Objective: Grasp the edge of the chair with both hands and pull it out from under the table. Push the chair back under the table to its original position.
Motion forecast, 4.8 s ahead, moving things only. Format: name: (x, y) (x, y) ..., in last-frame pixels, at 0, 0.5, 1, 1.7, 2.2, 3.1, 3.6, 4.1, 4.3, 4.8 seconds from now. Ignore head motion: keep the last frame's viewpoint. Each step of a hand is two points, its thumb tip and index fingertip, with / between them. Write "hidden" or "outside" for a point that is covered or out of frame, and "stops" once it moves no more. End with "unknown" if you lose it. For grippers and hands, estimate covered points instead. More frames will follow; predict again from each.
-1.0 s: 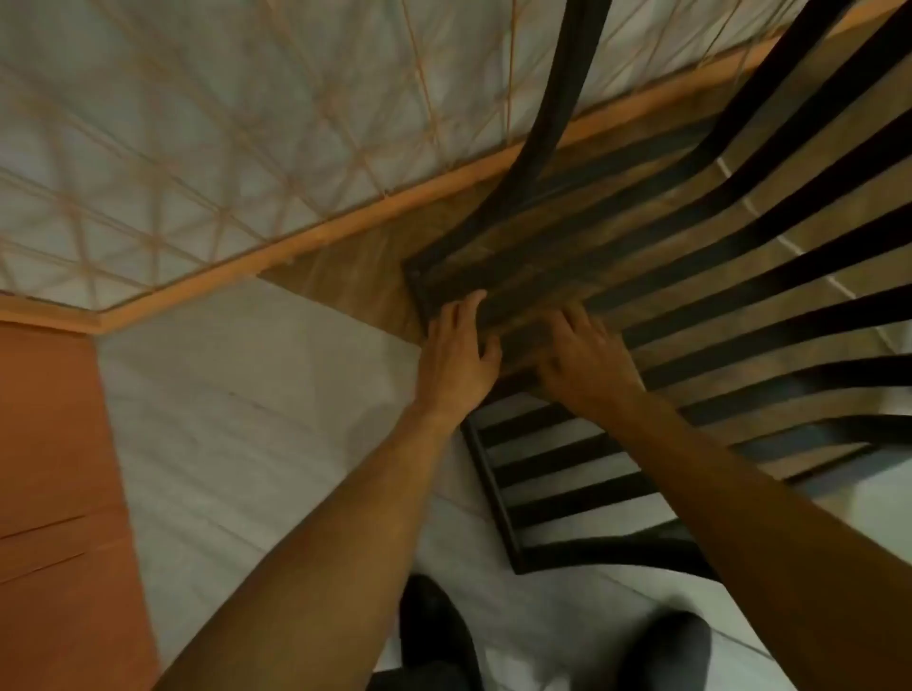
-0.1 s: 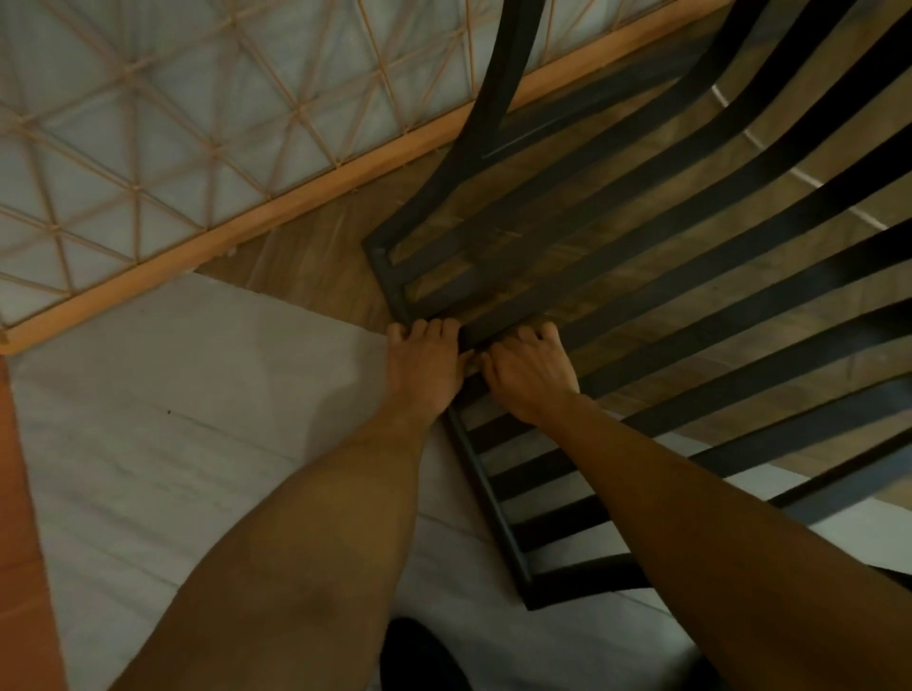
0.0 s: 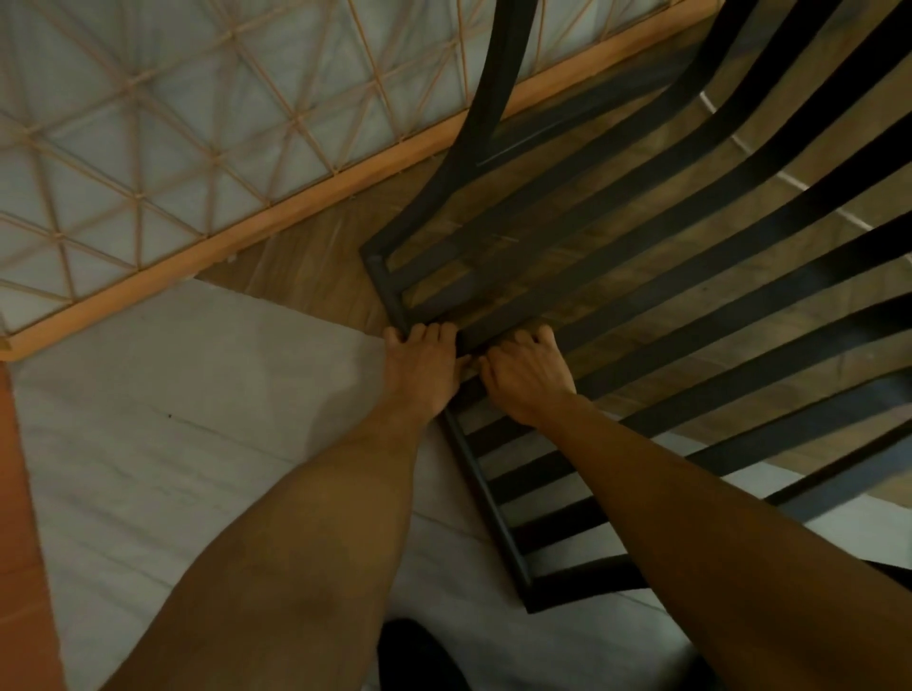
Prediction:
black slatted metal armchair: (705, 245) (828, 214) hidden hidden hidden hidden hidden hidden hidden hidden
left hand: (465, 351)/(448, 337) (473, 346)/(451, 315) unknown
right hand: (483, 358)/(498, 375) (508, 338)/(537, 384) unknown

